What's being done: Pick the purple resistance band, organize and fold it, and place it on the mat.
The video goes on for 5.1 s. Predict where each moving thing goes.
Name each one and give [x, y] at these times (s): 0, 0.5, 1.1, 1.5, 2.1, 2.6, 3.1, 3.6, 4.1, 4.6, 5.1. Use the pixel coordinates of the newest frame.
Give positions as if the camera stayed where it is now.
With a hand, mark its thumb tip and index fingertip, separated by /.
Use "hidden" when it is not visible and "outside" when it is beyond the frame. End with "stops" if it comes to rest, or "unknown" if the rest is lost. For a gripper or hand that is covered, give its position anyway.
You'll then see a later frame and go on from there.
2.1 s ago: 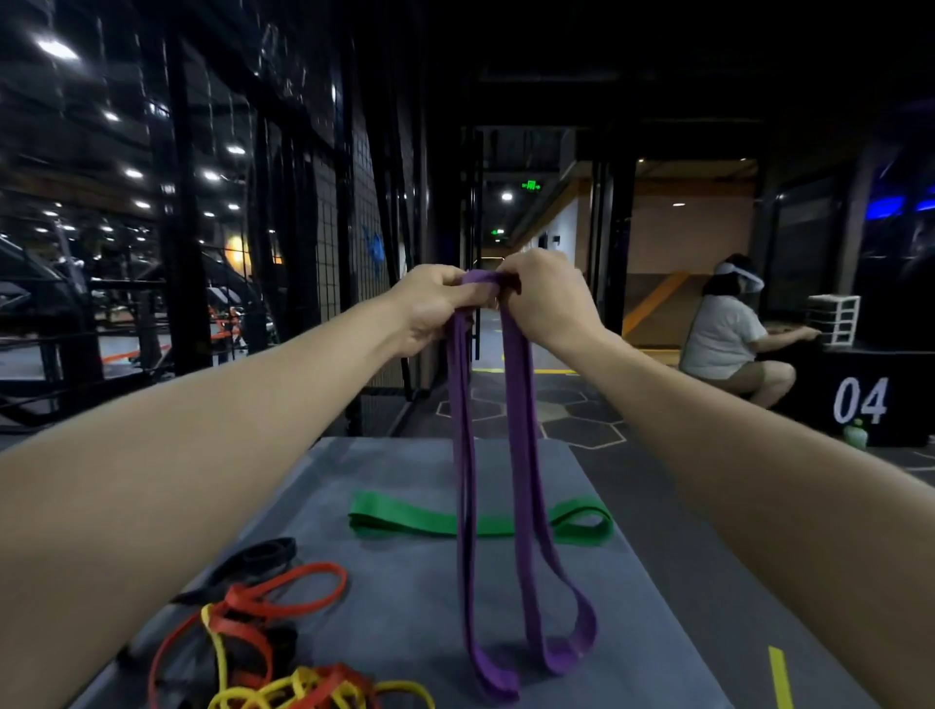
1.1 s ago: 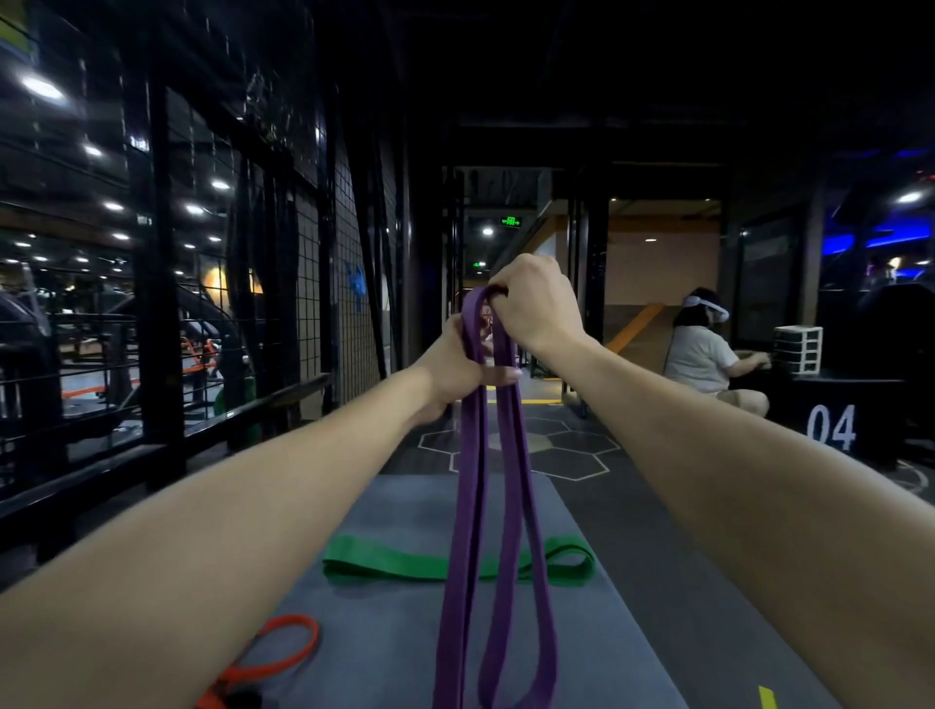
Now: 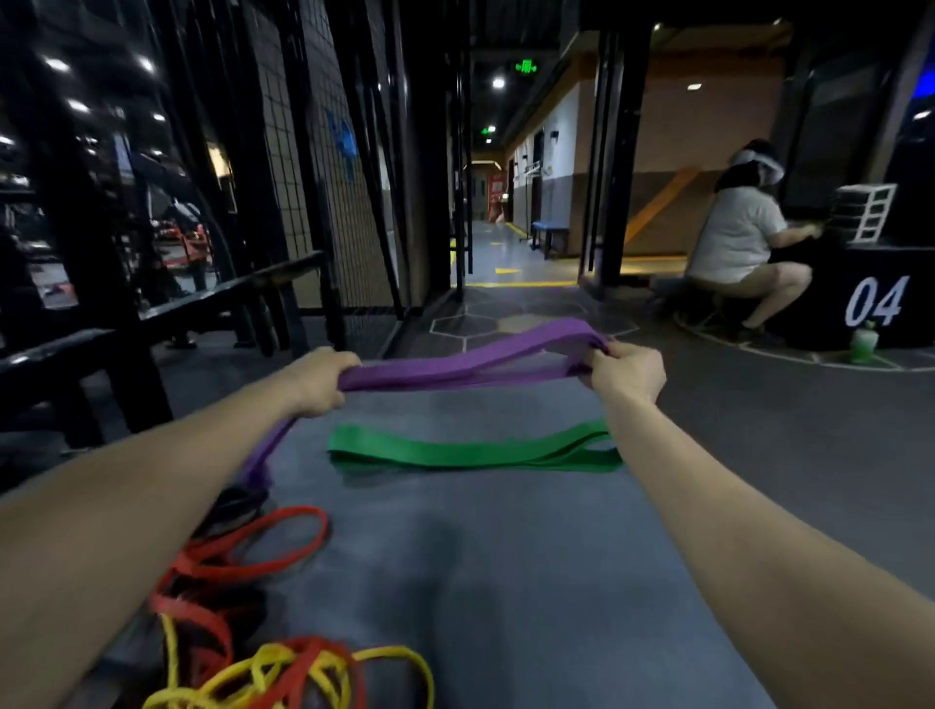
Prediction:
purple resistance band: [446, 371] [476, 482] [471, 495] [463, 495] [471, 492] [473, 492] [473, 489] [477, 490] [470, 489] [475, 489] [494, 488]
left hand: [342, 393]/[359, 377] [448, 495]/[459, 470] [438, 507]/[444, 480] [437, 507]/[442, 483] [335, 493]/[295, 481] [313, 493]/[288, 496] [333, 413]/[319, 408] [359, 472]/[359, 466] [368, 489]/[368, 478] [427, 496]/[436, 465] [485, 490]/[497, 476]
right hand: [583, 350]/[586, 347] [636, 475]/[636, 474] [584, 493]/[568, 461] [487, 497]/[481, 488] [487, 496]/[483, 489] [488, 497]/[484, 489] [487, 497]/[484, 489] [489, 499]/[485, 487] [502, 504]/[487, 482] [509, 501]/[500, 485] [648, 486]/[649, 485]

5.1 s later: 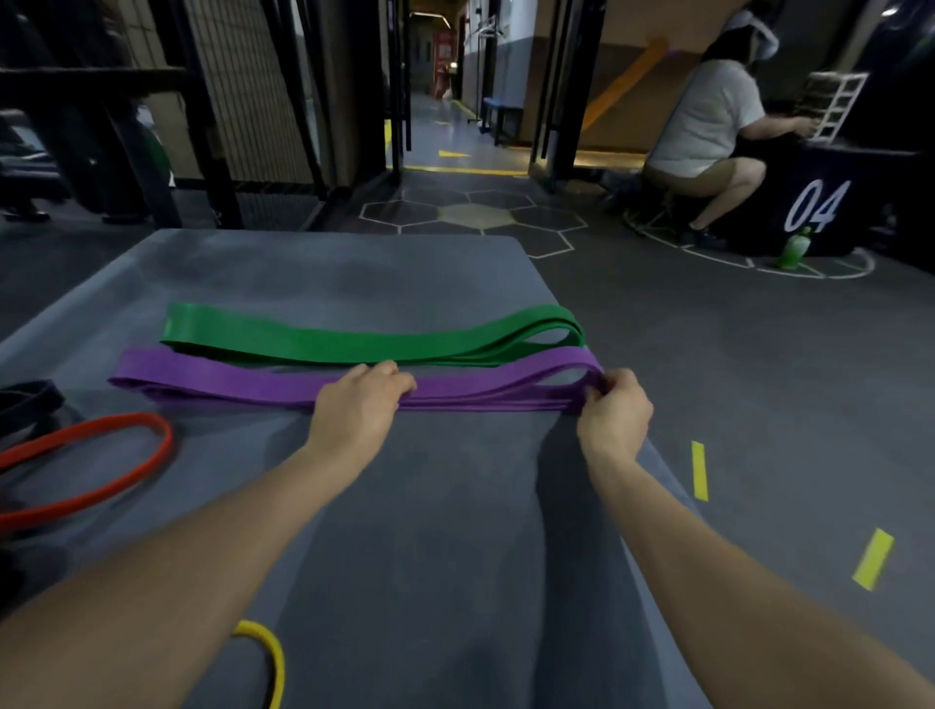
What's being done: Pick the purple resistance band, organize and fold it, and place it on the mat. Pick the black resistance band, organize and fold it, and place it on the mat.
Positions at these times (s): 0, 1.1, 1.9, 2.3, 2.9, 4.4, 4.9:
black resistance band: outside outside outside [23, 491] [34, 508] outside outside
tangle of red and yellow resistance bands: [88, 482] [88, 482] outside outside outside hidden hidden
left hand: [393, 393]/[412, 376] outside outside outside outside unknown
right hand: [602, 386]/[602, 385] [179, 501]/[231, 457] outside outside outside outside unknown

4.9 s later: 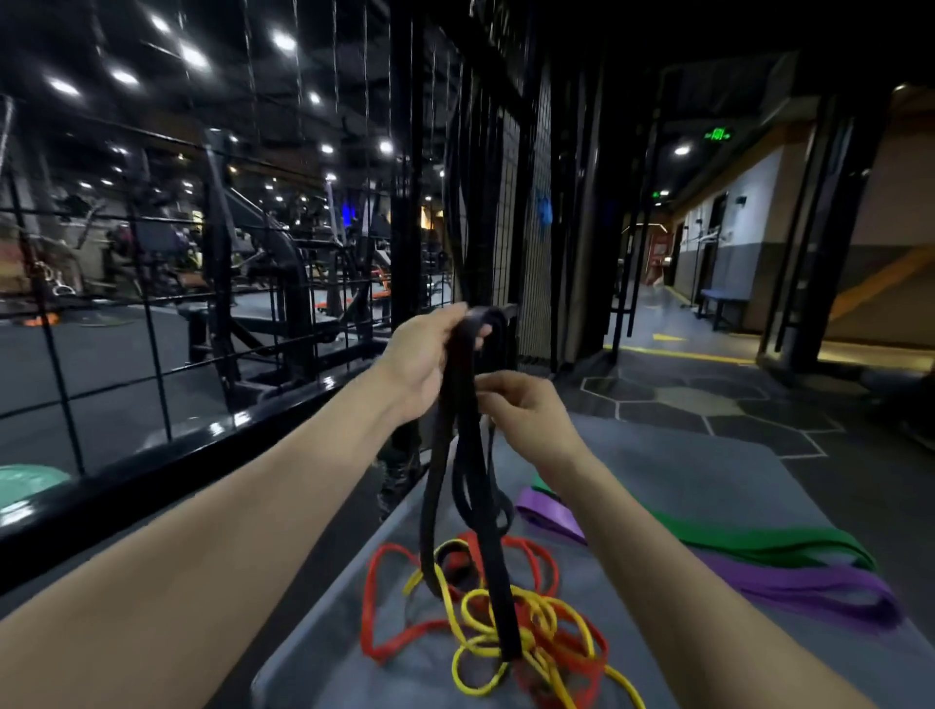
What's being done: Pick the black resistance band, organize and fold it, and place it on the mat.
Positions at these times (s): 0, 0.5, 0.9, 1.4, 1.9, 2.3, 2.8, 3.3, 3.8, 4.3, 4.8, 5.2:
black resistance band: [467, 439] [492, 399] [495, 321] [493, 310] [520, 240] [524, 299] [554, 318] [508, 347] [545, 418] [545, 406] [560, 451] [545, 534]
left hand: [473, 309]/[491, 321] [466, 274]/[485, 242] [432, 396]/[443, 388] [387, 343]/[388, 381] [422, 240]/[441, 267] [435, 292]/[445, 316] [492, 384]/[459, 417] [468, 457]/[442, 466] [489, 372]/[485, 376] [549, 451]/[567, 392] [436, 536]/[435, 523] [438, 439]/[455, 426]
right hand: [478, 394]/[461, 390] [454, 356]/[471, 356] [558, 289]/[541, 298] [589, 357]/[585, 381] [541, 367]/[558, 398] [527, 403]/[523, 440] [567, 398]/[576, 430] [542, 437]/[569, 471] [580, 423]/[644, 392] [569, 405]/[561, 394] [659, 420]/[651, 417] [552, 531]/[567, 464]

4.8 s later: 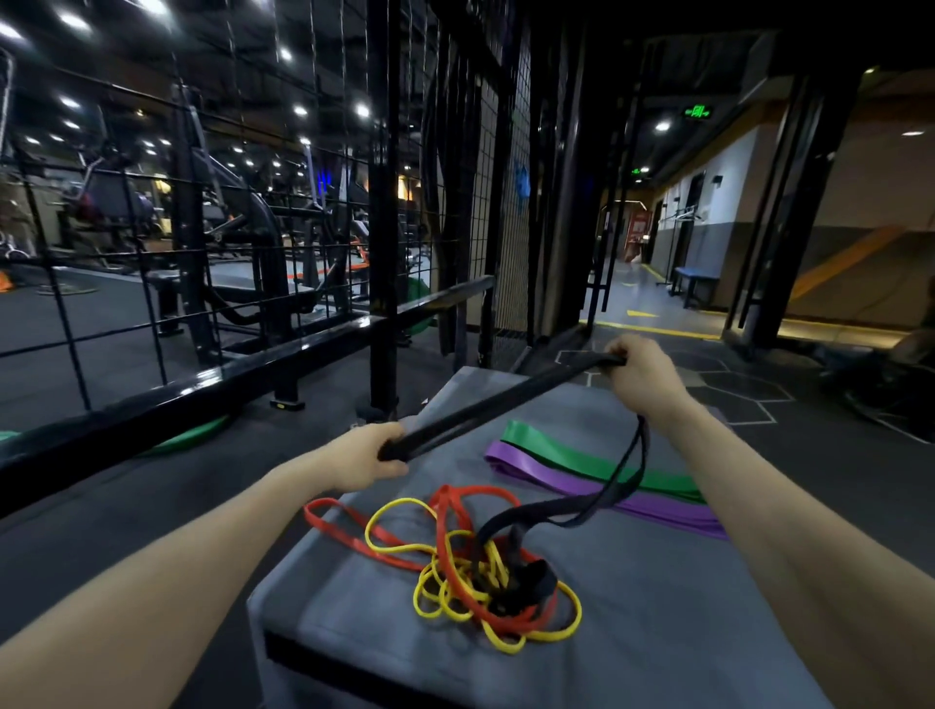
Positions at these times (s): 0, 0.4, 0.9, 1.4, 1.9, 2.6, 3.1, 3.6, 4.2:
black resistance band: [519, 395] [504, 463] [504, 490] [547, 475] [498, 447] [486, 435] [503, 437] [506, 443] [560, 386]
left hand: [410, 468]/[409, 457] [412, 383]/[427, 373] [443, 400]/[457, 379] [462, 339]/[446, 313] [492, 337]/[484, 340] [477, 292]/[492, 304] [481, 289]/[493, 270] [472, 272]/[482, 264] [357, 251]/[370, 244]
right hand: [604, 368]/[598, 366] [508, 457]/[525, 407] [456, 413]/[457, 419] [491, 394]/[500, 397] [530, 333]/[504, 320] [511, 324]/[519, 320] [487, 338]/[490, 327] [483, 350]/[487, 342] [559, 397]/[551, 403]

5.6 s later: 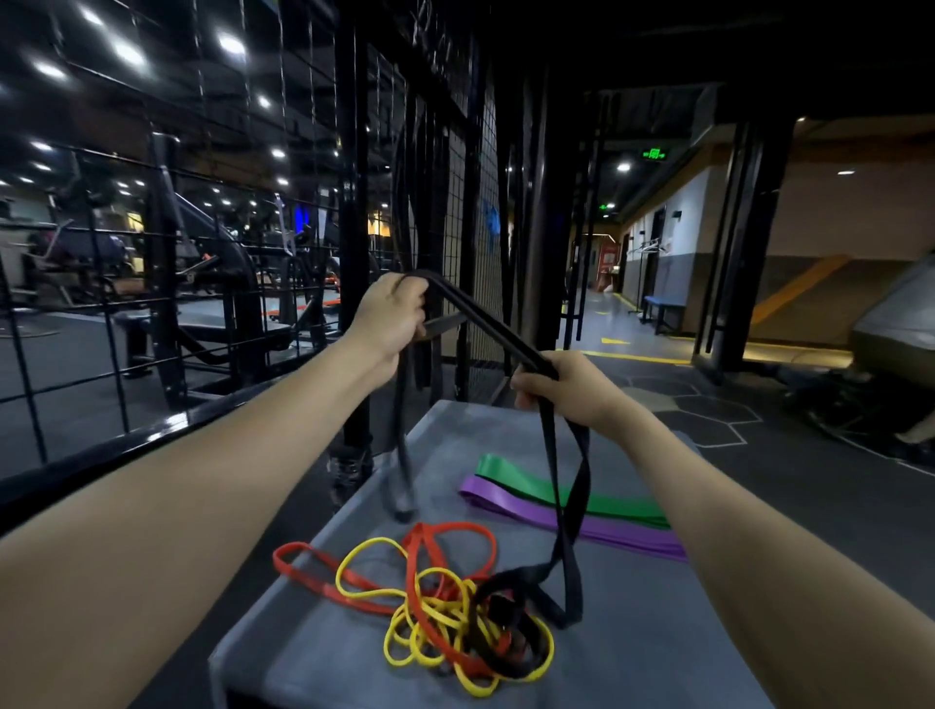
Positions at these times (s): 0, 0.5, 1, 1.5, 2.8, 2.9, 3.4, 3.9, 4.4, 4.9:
black resistance band: [519, 351] [518, 337] [492, 359] [502, 339] [562, 298] [563, 298] [520, 307] [448, 373] [456, 429] [511, 455]
left hand: [424, 281]/[425, 292] [373, 273]/[374, 276] [353, 283]/[356, 283] [382, 410]/[385, 417] [562, 278]/[551, 307] [551, 268]/[544, 292] [499, 280]/[495, 304] [384, 277]/[383, 297] [418, 343]/[411, 364] [548, 480]/[519, 455]
right hand: [515, 377]/[519, 388] [527, 353]/[522, 370] [510, 387]/[513, 396] [579, 326]/[551, 305] [553, 315]/[549, 326] [549, 330]/[541, 326] [525, 344]/[528, 360] [574, 518]/[564, 511] [564, 506]/[571, 526] [545, 503]/[548, 511]

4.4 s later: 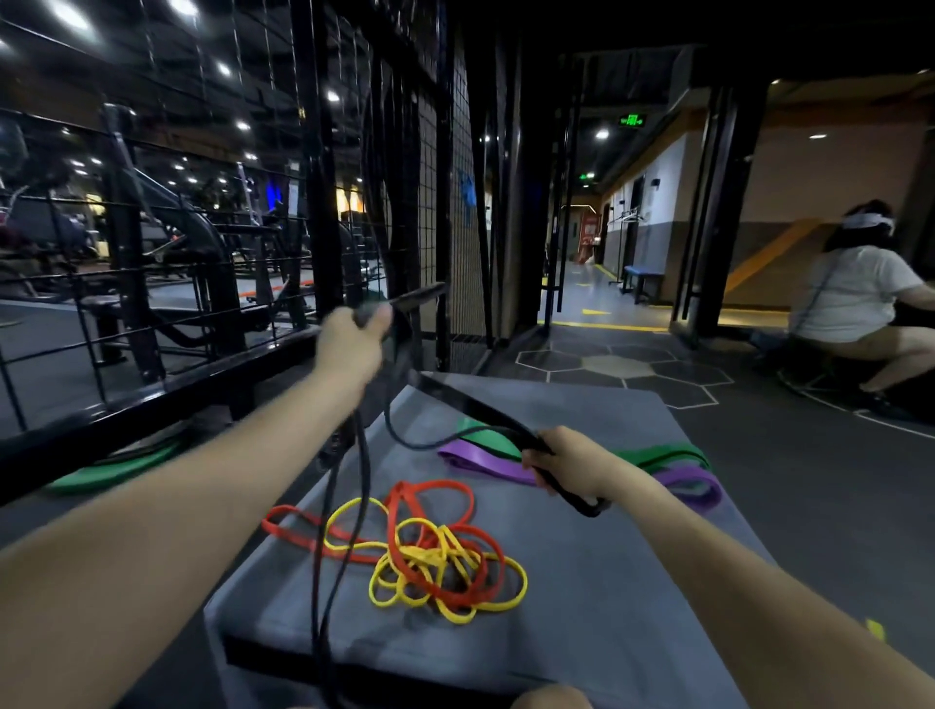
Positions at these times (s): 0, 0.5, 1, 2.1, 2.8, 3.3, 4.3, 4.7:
black resistance band: [424, 383] [476, 405] [476, 398] [470, 432] [458, 421] [441, 414] [430, 427] [440, 421]
left hand: [383, 303]/[379, 325] [511, 425]/[484, 405] [505, 410]/[500, 392] [471, 448]/[461, 443] [452, 442]/[443, 434] [440, 438]/[431, 435] [440, 461]/[435, 436] [411, 367]/[399, 385]
right hand: [528, 451]/[534, 467] [509, 447]/[512, 454] [482, 452]/[504, 456] [534, 441]/[544, 429] [558, 398]/[554, 420] [572, 378]/[567, 400] [544, 432]/[536, 431] [558, 459]/[564, 451]

